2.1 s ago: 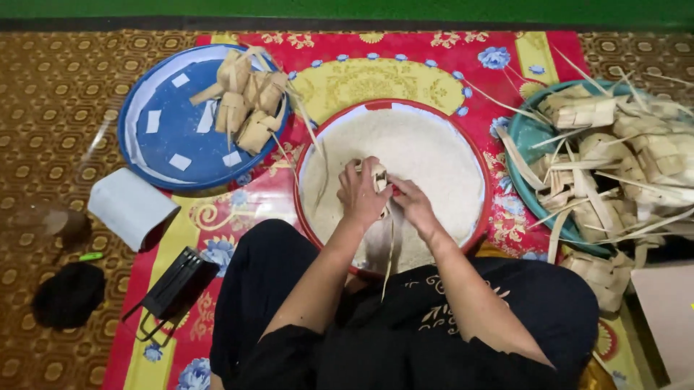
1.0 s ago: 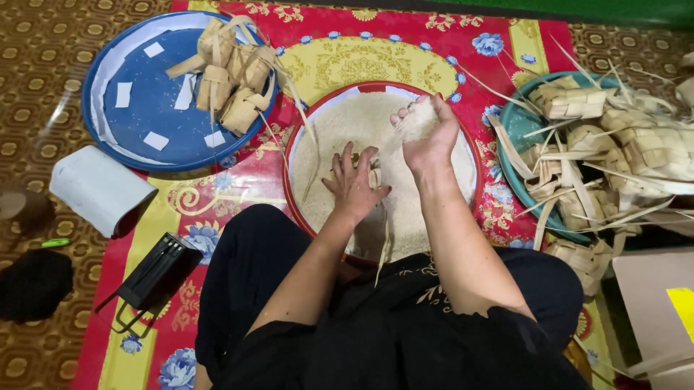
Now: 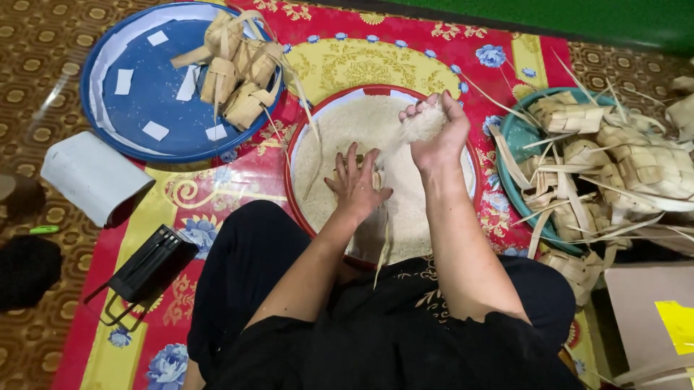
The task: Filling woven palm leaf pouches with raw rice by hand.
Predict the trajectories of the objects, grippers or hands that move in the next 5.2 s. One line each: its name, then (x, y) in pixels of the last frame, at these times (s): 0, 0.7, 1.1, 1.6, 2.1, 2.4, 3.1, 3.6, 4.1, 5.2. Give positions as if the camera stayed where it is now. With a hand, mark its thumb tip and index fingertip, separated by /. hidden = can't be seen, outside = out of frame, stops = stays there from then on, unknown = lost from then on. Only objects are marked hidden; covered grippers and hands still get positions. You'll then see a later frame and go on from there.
right hand: (451, 90)/(434, 101) (443, 136)/(428, 137) (453, 104)/(437, 107) (438, 149)/(423, 145) (431, 109)/(421, 104) (427, 170)/(424, 178) (426, 139)/(428, 136) (437, 121)/(424, 122) (418, 153)/(430, 154) (423, 175)/(419, 177)

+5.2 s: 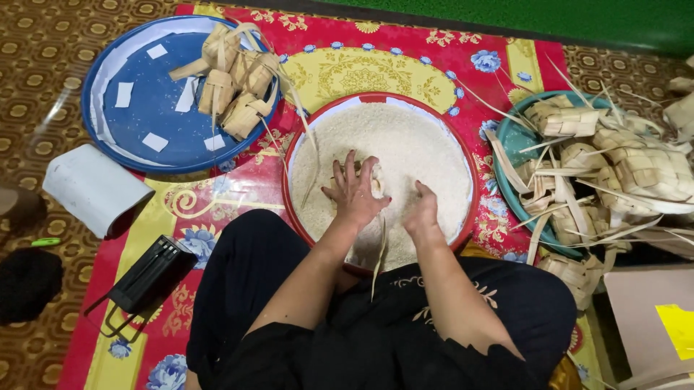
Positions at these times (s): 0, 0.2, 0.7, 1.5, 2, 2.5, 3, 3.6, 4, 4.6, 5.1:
woven palm leaf pouch: (373, 183) (374, 182) (374, 183) (371, 184) (373, 183) (375, 181) (375, 183) (375, 184) (378, 175) (381, 173) (400, 188)
left hand: (389, 197)/(374, 164) (389, 198)/(374, 164) (388, 201)/(374, 161) (387, 198)/(372, 160) (386, 197)/(374, 162) (388, 198)/(374, 162) (389, 198)/(374, 162) (379, 217)/(367, 158) (375, 199)/(365, 152) (377, 199)/(377, 175) (383, 146)/(388, 159)
right hand: (419, 180)/(416, 183) (424, 156)/(411, 153) (413, 140)/(411, 136) (414, 119)/(403, 118) (417, 152)/(409, 148) (402, 156)/(414, 150) (422, 134)/(416, 130) (376, 188)/(380, 170) (376, 198)/(380, 164) (373, 219)/(369, 163) (407, 199)/(411, 144)

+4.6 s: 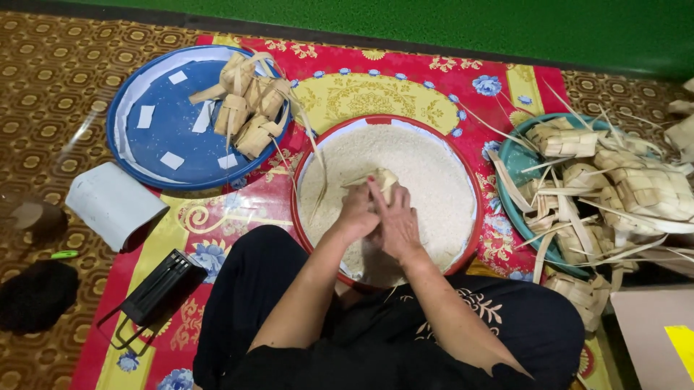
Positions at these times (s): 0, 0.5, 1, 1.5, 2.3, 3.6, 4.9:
woven palm leaf pouch: (382, 190) (399, 204) (396, 211) (392, 208) (390, 203) (395, 212) (399, 209)
left hand: (378, 215)/(377, 191) (383, 164)/(389, 176) (386, 144)/(385, 152) (379, 154)/(381, 155) (378, 177)/(378, 173) (381, 165)/(380, 166) (383, 172)/(392, 170)
right hand: (375, 234)/(370, 180) (404, 214)/(409, 161) (400, 223)/(404, 166) (398, 215)/(402, 168) (403, 185)/(412, 166) (396, 199)/(401, 170) (407, 196)/(403, 167)

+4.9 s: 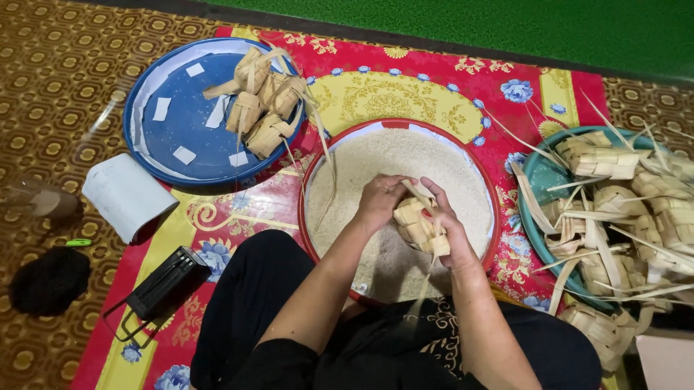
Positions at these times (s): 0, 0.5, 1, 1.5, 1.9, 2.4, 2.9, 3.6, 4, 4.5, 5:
woven palm leaf pouch: (420, 224) (416, 222) (406, 222) (412, 224) (412, 218) (404, 202) (413, 218) (432, 214) (408, 185) (327, 116) (245, 137)
left hand: (406, 184)/(414, 182) (401, 174)/(411, 180) (406, 187)/(397, 191) (396, 175)/(401, 179) (397, 172)/(393, 181) (398, 200)/(393, 178) (409, 181)/(406, 184) (438, 190)/(436, 174) (400, 160)/(405, 156) (303, 91)/(299, 83) (241, 127)/(238, 122)
right hand: (430, 213)/(427, 179) (429, 205)/(427, 179) (408, 217)/(426, 173) (427, 214)/(427, 177) (426, 205)/(427, 180) (400, 225)/(416, 177) (437, 197)/(432, 193) (446, 169)/(444, 169) (465, 184)/(469, 170) (477, 195)/(478, 183) (470, 195)/(469, 184)

